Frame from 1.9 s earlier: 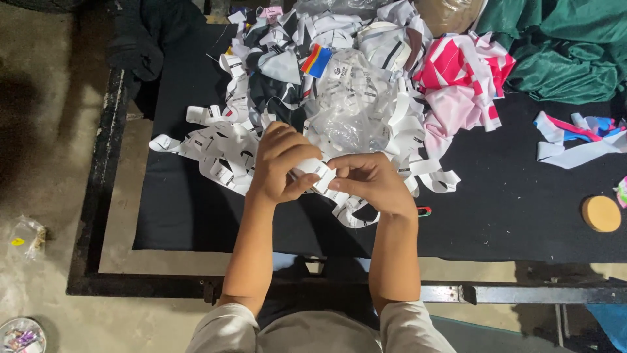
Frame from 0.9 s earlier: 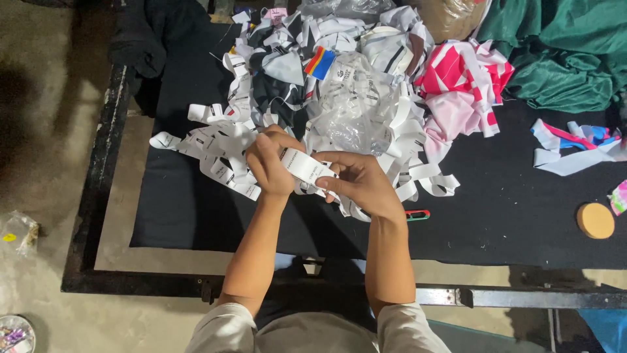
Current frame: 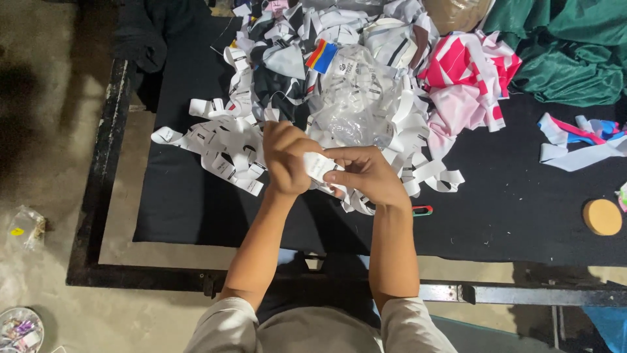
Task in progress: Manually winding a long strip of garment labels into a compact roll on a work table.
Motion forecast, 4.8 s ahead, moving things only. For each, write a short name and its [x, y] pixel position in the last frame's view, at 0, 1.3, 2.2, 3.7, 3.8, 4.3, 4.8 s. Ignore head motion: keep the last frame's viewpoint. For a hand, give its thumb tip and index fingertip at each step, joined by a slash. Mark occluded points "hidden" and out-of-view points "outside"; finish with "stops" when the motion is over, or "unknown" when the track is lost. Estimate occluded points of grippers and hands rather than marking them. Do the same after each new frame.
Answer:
roll of white garment labels: [313, 166] [287, 147] [289, 150] [312, 152] stops
left hand: [301, 164]/[321, 153] [250, 132]/[289, 130] [250, 124]/[277, 134] [320, 160]/[311, 134] [323, 161]/[312, 134] [318, 164]/[312, 133] [316, 159]/[319, 130]
right hand: [327, 179]/[319, 152] [332, 156]/[334, 155] [306, 159]/[317, 164] [336, 154]/[344, 167] [337, 156]/[346, 169] [332, 157]/[341, 171] [331, 157]/[342, 140]

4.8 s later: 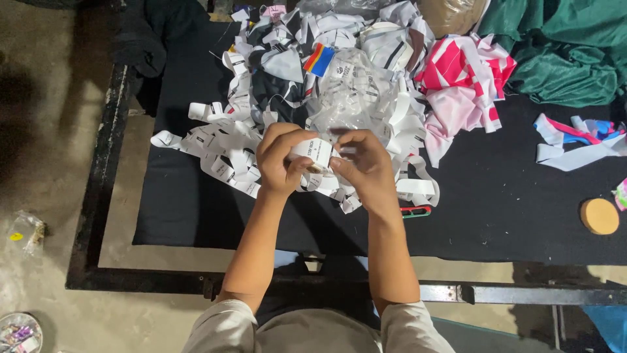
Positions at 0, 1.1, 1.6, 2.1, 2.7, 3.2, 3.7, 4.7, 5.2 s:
roll of white garment labels: [312, 155] [299, 148] [301, 157] [335, 128] [357, 138] [359, 135] stops
left hand: [312, 160]/[315, 132] [296, 153]/[299, 121] [303, 171]/[300, 133] [328, 140]/[331, 137] [347, 162]/[344, 148] [357, 158]/[349, 153] [369, 160]/[358, 129] [352, 157]/[345, 141] [356, 156]/[354, 141]
right hand: [327, 159]/[338, 141] [312, 164]/[315, 156] [309, 171]/[317, 166] [334, 152]/[336, 160] [353, 157]/[364, 145] [360, 147]/[366, 138] [366, 147]/[369, 142] [356, 152]/[363, 143] [358, 150]/[364, 138]

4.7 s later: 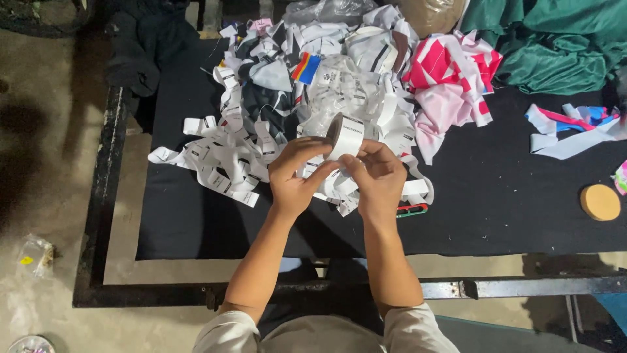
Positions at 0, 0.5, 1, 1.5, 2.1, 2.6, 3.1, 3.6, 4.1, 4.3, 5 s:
roll of white garment labels: [344, 137] [344, 136] [344, 135] [353, 139] [331, 142] [347, 142] [356, 140] [495, 155] [556, 178] [532, 165] [547, 175]
loose tangled strip of white labels: [226, 160] [226, 160] [226, 160] [226, 160] [226, 160] [226, 160] [226, 160] [235, 158] [236, 162] [245, 162] [258, 154]
left hand: [338, 161]/[329, 145] [342, 160]/[337, 145] [343, 159]/[339, 140] [343, 162]/[346, 150] [326, 152]/[329, 151] [341, 165]/[343, 148] [346, 166]/[328, 132] [310, 168]/[313, 156] [314, 193]/[300, 173] [349, 203]/[342, 168] [237, 112]/[202, 80]
right hand: [341, 156]/[349, 146] [343, 154]/[349, 142] [345, 150]/[349, 137] [366, 149]/[360, 145] [330, 163]/[340, 151] [355, 154]/[354, 153] [343, 162]/[351, 155] [505, 180]/[508, 138] [551, 196]/[560, 176] [527, 186]/[546, 168] [545, 188]/[544, 176]

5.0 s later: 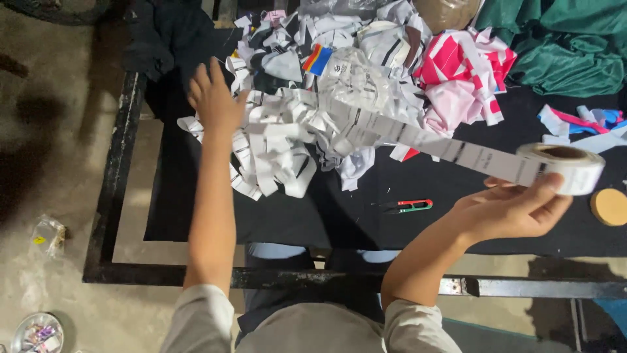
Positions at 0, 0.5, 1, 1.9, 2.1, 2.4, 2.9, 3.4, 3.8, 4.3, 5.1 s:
roll of white garment labels: [560, 169] [593, 190] [499, 141] [379, 132] [378, 130] [372, 146] [344, 144] [359, 141] [364, 132] [370, 137] [360, 144]
loose tangled strip of white labels: [269, 142] [270, 135] [240, 123] [242, 118] stops
left hand: [250, 99]/[218, 65] [274, 127]/[290, 114] [307, 171]/[305, 119] [368, 163]/[367, 141] [367, 163]/[368, 144] [364, 171]/[360, 149] [345, 163]/[336, 151] [357, 166]/[348, 155] [356, 160]/[357, 127] [360, 169]/[365, 137] [354, 167]/[353, 146]
right hand: [558, 181]/[557, 169] [584, 210]/[589, 193] [497, 155]/[506, 144] [370, 150]/[374, 155] [369, 148]/[374, 154] [374, 158]/[374, 164] [344, 170]/[350, 156] [371, 153]/[366, 149] [366, 152]/[365, 144] [368, 154]/[369, 148] [377, 154]/[368, 152]

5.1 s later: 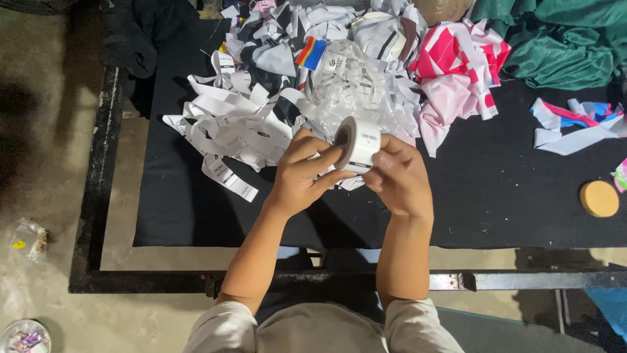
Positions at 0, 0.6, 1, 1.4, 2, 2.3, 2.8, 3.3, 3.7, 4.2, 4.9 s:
roll of white garment labels: [357, 146] [348, 146] [350, 147] [336, 184] [309, 163] [298, 159] [328, 157] [314, 163] [329, 170] [308, 158] [307, 157]
left hand: [351, 170]/[350, 149] [355, 171]/[336, 165] [358, 171]/[339, 165] [337, 194]/[344, 156] [299, 161]/[302, 142] [284, 166]/[290, 140] [301, 155]/[319, 129] [312, 174]/[317, 141] [327, 183]/[334, 142] [295, 159]/[301, 137] [313, 162]/[309, 131]
right hand: [375, 156]/[365, 153] [364, 157]/[355, 157] [369, 152]/[357, 154] [352, 192]/[342, 187] [329, 174]/[329, 151] [332, 176]/[323, 155] [344, 169]/[334, 147] [339, 178]/[326, 158] [351, 181]/[338, 164] [344, 173]/[331, 148] [379, 166]/[370, 140]

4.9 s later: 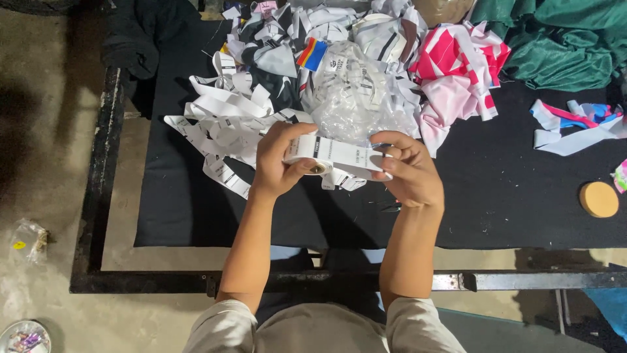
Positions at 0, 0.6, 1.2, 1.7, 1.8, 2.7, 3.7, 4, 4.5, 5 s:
roll of white garment labels: [309, 155] [335, 152] [305, 156] [323, 173] [315, 172] [328, 184] [337, 156] [303, 153] [250, 135] [241, 138]
left hand: [315, 160]/[311, 129] [308, 148]/[324, 129] [274, 158]/[299, 131] [320, 182]/[330, 155] [318, 180]/[323, 154] [336, 204]/[331, 161] [323, 161]/[328, 120] [290, 151]/[290, 129] [216, 134]/[222, 107] [202, 148]/[221, 120]
right hand: [381, 165]/[371, 138] [355, 167]/[344, 146] [339, 173]/[333, 145] [343, 183]/[330, 166] [338, 179]/[327, 160] [347, 187]/[336, 168] [355, 172]/[344, 157] [352, 167]/[342, 149] [324, 171]/[323, 156] [318, 176]/[316, 171]

